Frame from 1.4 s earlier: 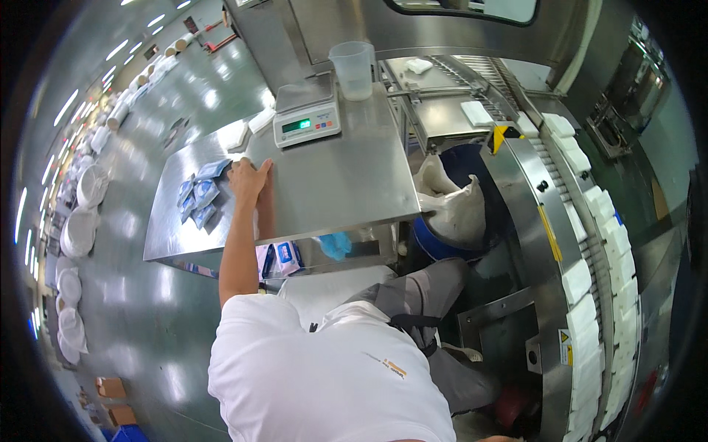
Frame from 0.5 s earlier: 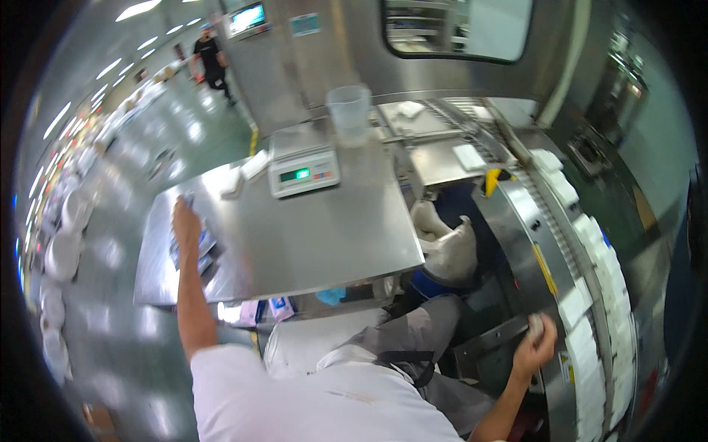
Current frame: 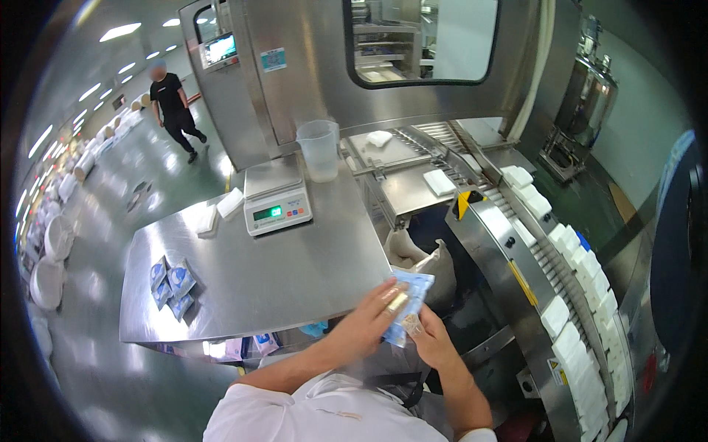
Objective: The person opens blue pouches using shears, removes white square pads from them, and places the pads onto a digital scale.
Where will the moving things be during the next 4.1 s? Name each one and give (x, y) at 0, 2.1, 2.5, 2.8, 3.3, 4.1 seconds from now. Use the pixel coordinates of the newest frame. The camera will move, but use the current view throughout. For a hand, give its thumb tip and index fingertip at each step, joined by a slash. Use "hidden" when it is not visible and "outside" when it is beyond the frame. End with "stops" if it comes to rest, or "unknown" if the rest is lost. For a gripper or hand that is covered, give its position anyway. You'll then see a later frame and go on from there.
blue wipes pouch: (406, 304) (433, 343) (477, 378) (502, 395) (504, 438) (505, 431)
left hand: (382, 336)/(405, 300) (437, 378)/(441, 342) (459, 404)/(479, 370) (483, 419)/(505, 387) outside/(509, 431) (501, 426)/(508, 408)
right hand: (404, 322)/(398, 303) (447, 383)/(448, 382) (558, 414)/(570, 404) (507, 436)/(512, 426) outside/(575, 441) outside

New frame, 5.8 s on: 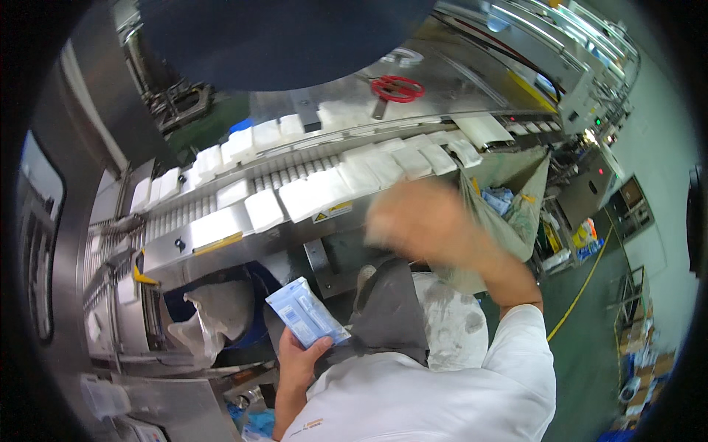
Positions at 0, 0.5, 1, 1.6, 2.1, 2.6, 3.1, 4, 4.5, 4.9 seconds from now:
blue wipes pouch: (306, 314) (311, 315) (228, 340) (195, 409) (210, 351) (236, 326) (298, 324) (359, 320) (346, 319) (347, 311)
red-handled shears: (391, 87) (411, 87) (493, 196) (300, 358) (336, 358) (352, 345) (454, 101) (420, 86) stops
left hand: (332, 339)/(315, 316) (342, 344)/(314, 309) (259, 355)/(226, 339) (225, 404)/(201, 407) (248, 364)/(216, 353) (268, 337)/(243, 330) (321, 347)/(296, 327) (341, 339)/(323, 301) (306, 298)/(314, 297) (327, 287)/(327, 286)
right hand: (395, 224)/(390, 214) (424, 76)/(426, 68) (491, 210)/(476, 180) (313, 376)/(295, 366) (343, 382)/(328, 359) (358, 353)/(355, 335) (456, 103)/(458, 89) (377, 324)/(375, 319) (384, 320)/(382, 316) (391, 307)/(386, 289)

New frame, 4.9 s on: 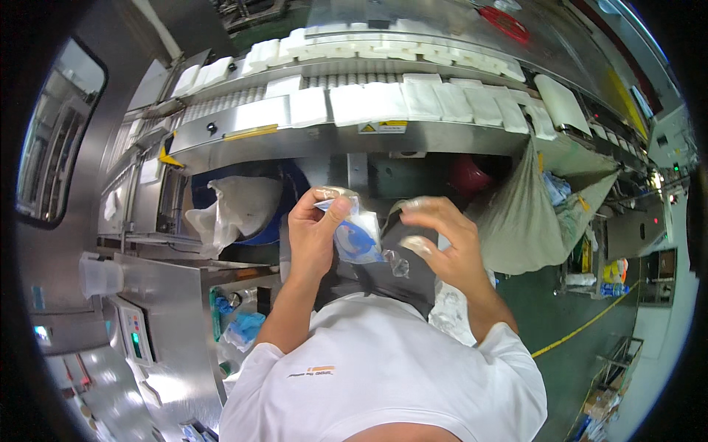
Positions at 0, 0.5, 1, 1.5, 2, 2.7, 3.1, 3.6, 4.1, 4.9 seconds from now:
blue wipes pouch: (356, 234) (355, 245) (343, 234) (354, 275) (340, 267) (335, 281) (322, 275) (297, 271) (276, 255) (254, 151)
white square pad: (365, 222) (374, 225) (389, 191) (404, 207) (402, 234) (384, 241) (372, 226) (328, 220) (315, 203) (278, 120)
left hand: (342, 201)/(343, 201) (345, 212)/(345, 213) (314, 208)/(315, 207) (387, 233)/(381, 199) (383, 252)/(382, 206) (376, 249)/(379, 237) (355, 244)/(355, 208) (321, 240)/(315, 220) (292, 223)/(288, 196) (269, 113)/(262, 113)
right hand: (404, 245)/(405, 223) (397, 227)/(397, 218) (412, 200)/(411, 192) (433, 211)/(430, 198) (422, 237)/(420, 224) (399, 247)/(393, 222) (385, 228)/(381, 212) (343, 242)/(346, 227) (326, 216)/(326, 196) (336, 209)/(336, 192)

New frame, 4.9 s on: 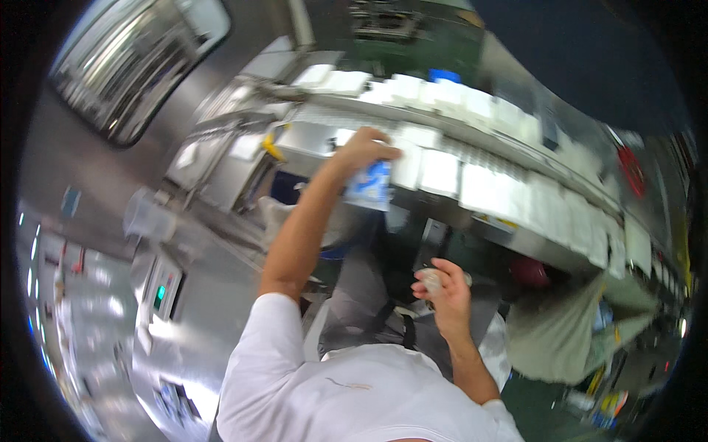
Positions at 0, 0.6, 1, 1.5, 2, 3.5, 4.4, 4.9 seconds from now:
blue wipes pouch: (371, 183) (411, 283) (508, 310) (614, 338) hidden hidden hidden hidden
blue wipes pouch: hidden hidden hidden hidden hidden (317, 319) (459, 324) (388, 333)
left hand: (402, 155)/(390, 149) (427, 239)/(420, 223) (403, 158)/(409, 146) (390, 153)/(413, 129) (334, 224)/(334, 201) (310, 339)/(299, 298) (406, 301)/(405, 277) (415, 333)/(416, 299)
right hand: (430, 280)/(435, 262) (407, 302)/(416, 273) (507, 320)/(509, 313) (611, 336)/(616, 340) (580, 343)/(579, 350) (366, 320)/(361, 299) (430, 308)/(432, 300) (642, 183)/(642, 174)

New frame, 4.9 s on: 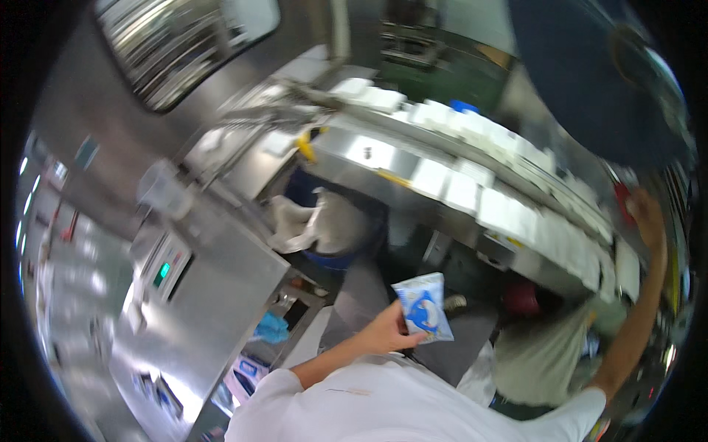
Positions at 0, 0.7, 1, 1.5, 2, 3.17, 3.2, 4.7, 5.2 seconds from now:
blue wipes pouch: (424, 308) (395, 282) (421, 255) (432, 262) (394, 276) (418, 305) (411, 309) (385, 298) (378, 318)
red-handled shears: (623, 200) (612, 329) (470, 351) (456, 353) (613, 298) (627, 200) stops
white square pad: hidden hidden hidden hidden hidden hidden hidden (400, 290) (391, 315)
left hand: (419, 337)/(421, 305) (402, 311)/(392, 272) (428, 288)/(417, 252) (436, 295)/(429, 257) (395, 304)/(388, 273) (400, 305)/(394, 281) (399, 305)/(393, 278) (376, 265)/(383, 268) (374, 282)/(381, 288)
right hand: (631, 205)/(631, 198) (602, 347)/(614, 328) (463, 359)/(467, 347) (449, 360)/(456, 350) (605, 300)/(618, 292) (434, 322)/(432, 313) (431, 320)/(429, 311) (420, 296)/(420, 289) (618, 354)/(626, 363)

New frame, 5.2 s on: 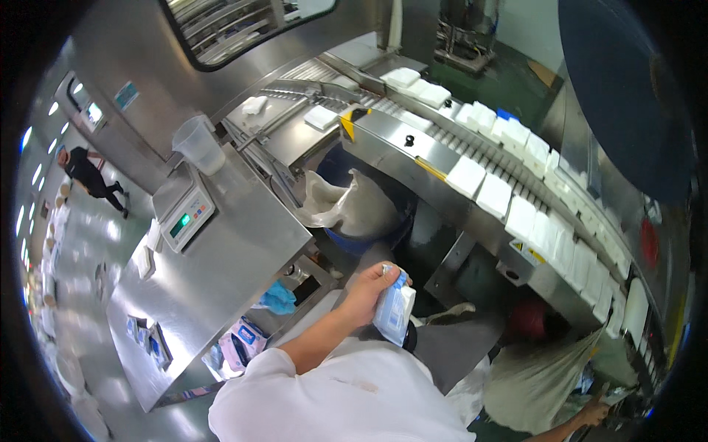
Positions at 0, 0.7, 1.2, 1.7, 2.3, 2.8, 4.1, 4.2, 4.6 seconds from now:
blue wipes pouch: (393, 307) (377, 309) (383, 308) (425, 309) (463, 352) (434, 327) (361, 121) (380, 183) (441, 364)
white square pad: (406, 306) (408, 304) (410, 303) (474, 323) (505, 350) (476, 337) (452, 371) (458, 369) (476, 374)
left hand: (396, 270)/(401, 278) (380, 288)/(385, 286) (374, 279)/(382, 280) (429, 272)/(432, 275) (494, 350)/(502, 338) (462, 333)/(474, 325) (379, 114)/(381, 113) (424, 185)/(430, 180) (463, 377)/(483, 358)
right hand: (607, 390)/(612, 401) (397, 305)/(397, 292) (423, 314)/(427, 304) (480, 336)/(484, 324) (504, 361)/(511, 353) (471, 346)/(478, 343) (453, 374)/(453, 373) (458, 374)/(459, 371) (472, 381)/(482, 371)

